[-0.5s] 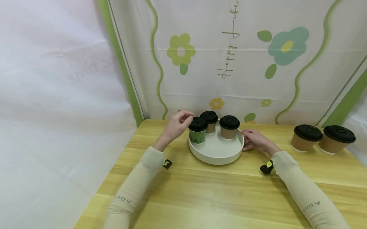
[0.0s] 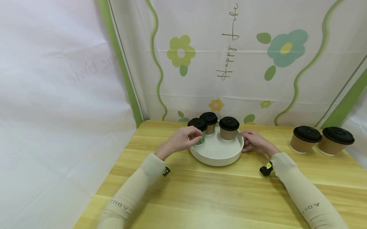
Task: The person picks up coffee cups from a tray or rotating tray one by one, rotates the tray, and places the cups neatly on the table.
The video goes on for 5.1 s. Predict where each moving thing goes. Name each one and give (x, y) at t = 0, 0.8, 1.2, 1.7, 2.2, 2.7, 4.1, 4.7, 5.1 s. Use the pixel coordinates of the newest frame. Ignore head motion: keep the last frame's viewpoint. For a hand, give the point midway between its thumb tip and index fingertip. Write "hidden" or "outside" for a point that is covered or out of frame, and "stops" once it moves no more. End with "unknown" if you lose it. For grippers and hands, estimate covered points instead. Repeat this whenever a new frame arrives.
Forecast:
brown coffee cup with black lid: (229, 128) (229, 128) (229, 128) (229, 128) (231, 130) (231, 131) (232, 133) stops
brown coffee cup with black lid: (209, 123) (209, 123) (209, 123) (209, 123) (212, 122) (214, 123) (216, 123) (218, 123) (219, 123)
left hand: (202, 139) (203, 154) (202, 157) (201, 156) (197, 153) (196, 153) (204, 158) (200, 156) (201, 156)

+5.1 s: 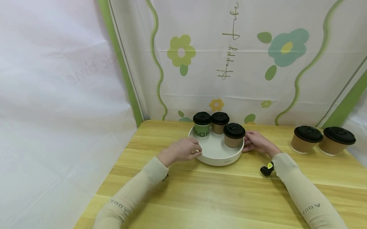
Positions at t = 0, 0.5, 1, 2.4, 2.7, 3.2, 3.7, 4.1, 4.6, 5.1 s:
left hand: (202, 156) (215, 161) (213, 161) (193, 125) (191, 124) (191, 129) (191, 131) stops
right hand: (242, 135) (241, 135) (242, 136) (242, 135) (242, 136) (241, 136) (241, 136) (241, 136) (248, 121) (246, 113)

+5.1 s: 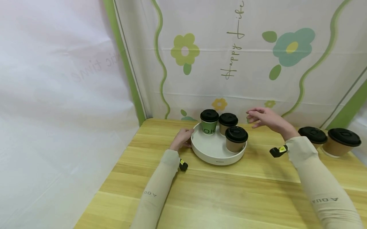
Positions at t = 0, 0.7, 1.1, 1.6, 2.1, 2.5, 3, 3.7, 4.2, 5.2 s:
brown coffee cup with black lid: (236, 139) (236, 139) (235, 139) (235, 140) (235, 139) (238, 133) (254, 127) (276, 133) (279, 136) (281, 138)
right hand: (249, 112) (234, 124) (230, 129) (228, 133) (229, 130) (236, 123) (253, 115) (273, 121) (275, 125) (277, 125)

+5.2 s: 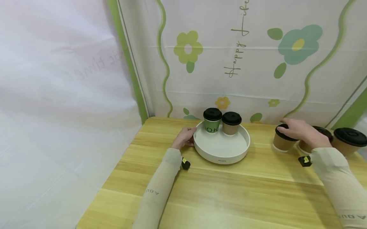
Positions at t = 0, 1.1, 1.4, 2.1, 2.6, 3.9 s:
left hand: (197, 131) (196, 131) (197, 131) (197, 131) (197, 131) (200, 119)
right hand: (281, 125) (257, 126) (254, 127) (246, 131) stops

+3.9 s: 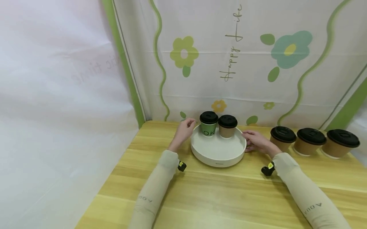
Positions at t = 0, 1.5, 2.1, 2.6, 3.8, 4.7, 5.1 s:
green coffee cup with black lid: (209, 123) (209, 123) (209, 123) (209, 123) (209, 123) (214, 122) (219, 122)
brown coffee cup with black lid: (227, 126) (227, 126) (227, 126) (227, 126) (227, 126) (233, 129) (235, 132)
left hand: (197, 122) (202, 157) (203, 158) (203, 158) (202, 157) (206, 159) (200, 155)

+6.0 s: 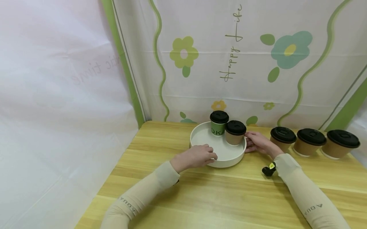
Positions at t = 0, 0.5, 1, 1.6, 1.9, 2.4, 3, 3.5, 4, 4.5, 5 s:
green coffee cup with black lid: (218, 123) (222, 123) (226, 124) (226, 125) (227, 124) (232, 126) stops
brown coffee cup with black lid: (235, 132) (236, 135) (237, 138) (237, 138) (237, 139) (236, 143) stops
left hand: (215, 163) (209, 161) (202, 158) (213, 163) (211, 162) (202, 157) (197, 133) (190, 127) (191, 131) (193, 133) (193, 134)

